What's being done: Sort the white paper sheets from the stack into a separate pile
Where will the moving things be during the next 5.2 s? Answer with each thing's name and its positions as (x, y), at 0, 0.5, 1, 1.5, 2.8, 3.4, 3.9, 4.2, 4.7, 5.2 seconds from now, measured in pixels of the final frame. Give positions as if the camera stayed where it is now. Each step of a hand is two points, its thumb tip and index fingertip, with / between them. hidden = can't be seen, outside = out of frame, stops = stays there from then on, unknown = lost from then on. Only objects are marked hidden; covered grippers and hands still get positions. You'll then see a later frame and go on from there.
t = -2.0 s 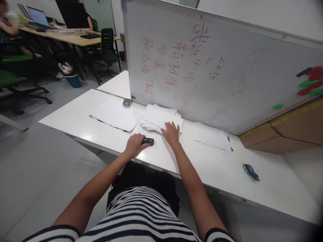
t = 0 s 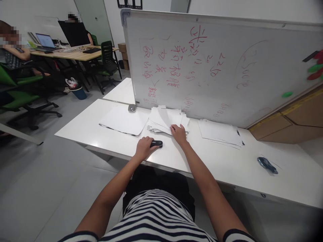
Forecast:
set of white paper sheets: (165, 119) (206, 127) (209, 136) (203, 144) (194, 156) (193, 166) (193, 156) (193, 152) (183, 151) (188, 157)
left hand: (158, 146)/(154, 141) (173, 132)/(175, 126) (175, 129)/(171, 129) (174, 126)/(175, 127) (197, 176)/(198, 160) (187, 189)/(192, 174) (171, 145)/(167, 152) (170, 147)/(169, 144) (171, 150)/(169, 146) (163, 148)/(162, 139)
right hand: (172, 127)/(170, 127) (207, 144)/(206, 141) (209, 151)/(206, 148) (201, 156)/(198, 152) (212, 175)/(205, 177) (202, 177)/(200, 176) (205, 163)/(202, 165) (205, 158)/(205, 156) (193, 159)/(196, 154) (199, 171)/(199, 167)

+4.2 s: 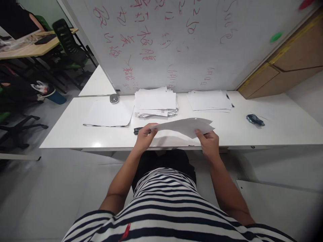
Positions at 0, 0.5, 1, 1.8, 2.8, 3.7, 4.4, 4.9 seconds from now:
black stapler: (139, 130) (139, 130) (147, 129) (147, 131) (145, 131) (148, 131) stops
set of white paper sheets: (182, 127) (173, 129) (181, 134) (165, 141) (165, 141) (202, 135) (205, 113) (207, 100)
left hand: (158, 129)/(158, 126) (161, 131)/(160, 127) (153, 132)/(150, 123) (150, 132)/(149, 124) (133, 122)/(138, 124) (150, 133)/(146, 129) stops
right hand: (195, 130)/(195, 128) (185, 134)/(188, 128) (192, 143)/(192, 140) (176, 146)/(177, 144) (177, 145)/(177, 143) (218, 139)/(218, 143) unknown

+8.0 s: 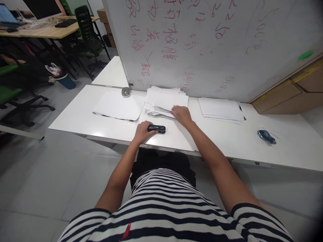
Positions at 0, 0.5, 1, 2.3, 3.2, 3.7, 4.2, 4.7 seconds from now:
set of white paper sheets: (168, 100) (168, 100) (165, 103) (201, 127) (187, 124) (191, 143) (180, 145) (176, 140)
left hand: (157, 131)/(153, 127) (157, 131)/(153, 127) (154, 107)/(155, 102) (191, 134)/(191, 128) (183, 129)/(182, 125) (164, 133)/(162, 123) (163, 132)/(161, 127) (162, 132)/(165, 124)
right hand: (172, 112)/(171, 111) (174, 109)/(174, 111) (174, 109)/(171, 110) (201, 132)/(202, 130) (193, 143)/(191, 140) (205, 152)/(203, 150) (194, 151)/(191, 151) (188, 146)/(185, 145)

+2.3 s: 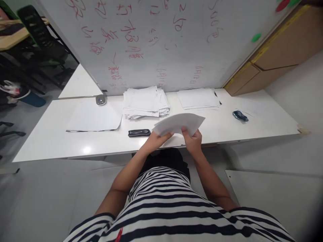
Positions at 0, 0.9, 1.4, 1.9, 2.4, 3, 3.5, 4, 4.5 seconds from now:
black stapler: (139, 133) (139, 133) (144, 132) stops
set of white paper sheets: (179, 124) (167, 123) (177, 139) (167, 144) (162, 140) (163, 139) (170, 133) (187, 129) (194, 106)
left hand: (172, 133)/(172, 127) (163, 129)/(163, 125) (149, 136)/(145, 127) (148, 136)/(144, 130) (146, 135)/(147, 127) (145, 134)/(146, 128) (147, 133)/(143, 128) (147, 134)/(143, 128) (147, 135)/(143, 130)
right hand: (181, 128)/(182, 125) (176, 140)/(175, 137) (190, 145)/(189, 144) (180, 147)/(178, 147) (173, 144)/(171, 142) (177, 142)/(175, 143) (185, 137)/(187, 142) (200, 135)/(199, 138) (207, 109)/(209, 112)

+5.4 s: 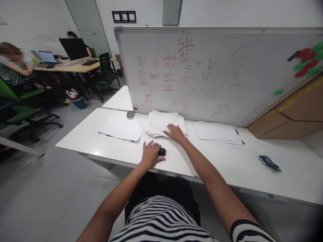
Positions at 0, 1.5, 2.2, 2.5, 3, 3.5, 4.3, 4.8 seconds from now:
black stapler: (161, 152) (159, 149) (158, 151) (158, 152) (158, 151) (153, 150) stops
set of white sheets with printed border: (165, 122) (166, 120) (163, 119) (161, 120) (170, 112) (168, 164) (192, 174) (183, 166)
left hand: (165, 159)/(162, 147) (161, 152)/(159, 146) (162, 154)/(158, 146) (163, 154)/(159, 146) (162, 153)/(159, 146) (147, 157)/(158, 156) (165, 169)/(167, 168) (166, 162)/(163, 160)
right hand: (164, 131)/(166, 126) (165, 129)/(166, 128) (173, 129)/(172, 126) (172, 129)/(171, 128) (179, 127)/(176, 127) (188, 179)/(180, 172) (196, 184)/(197, 177) (191, 169)/(193, 165)

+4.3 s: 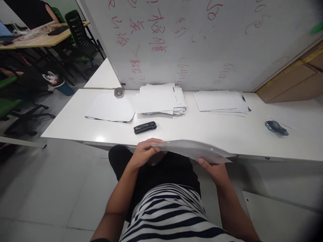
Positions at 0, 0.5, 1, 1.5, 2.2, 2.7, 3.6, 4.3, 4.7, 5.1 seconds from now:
black stapler: (145, 127) (145, 127) (145, 127) (145, 127) (145, 127) (145, 127) (150, 131) (144, 134) (147, 134) (146, 133)
set of white sheets with printed border: (191, 149) (181, 142) (178, 134) (180, 136) (185, 141) (188, 141) (176, 142) (167, 150) stops
left hand: (160, 148)/(163, 146) (161, 139)/(159, 138) (161, 136)/(161, 134) (165, 139)/(164, 136) (167, 140)/(168, 141) (163, 137)/(159, 124) (155, 134)/(151, 128) (160, 123)/(157, 126) (160, 120)/(159, 122) (144, 131)/(144, 124)
right hand: (196, 158)/(196, 151) (190, 144)/(192, 139) (189, 144)/(193, 138) (189, 143)/(195, 135) (193, 146)/(193, 138) (194, 145)/(196, 142) (186, 146)/(187, 141) (176, 154)/(178, 148) (176, 155)/(177, 148) (184, 153)/(182, 147)

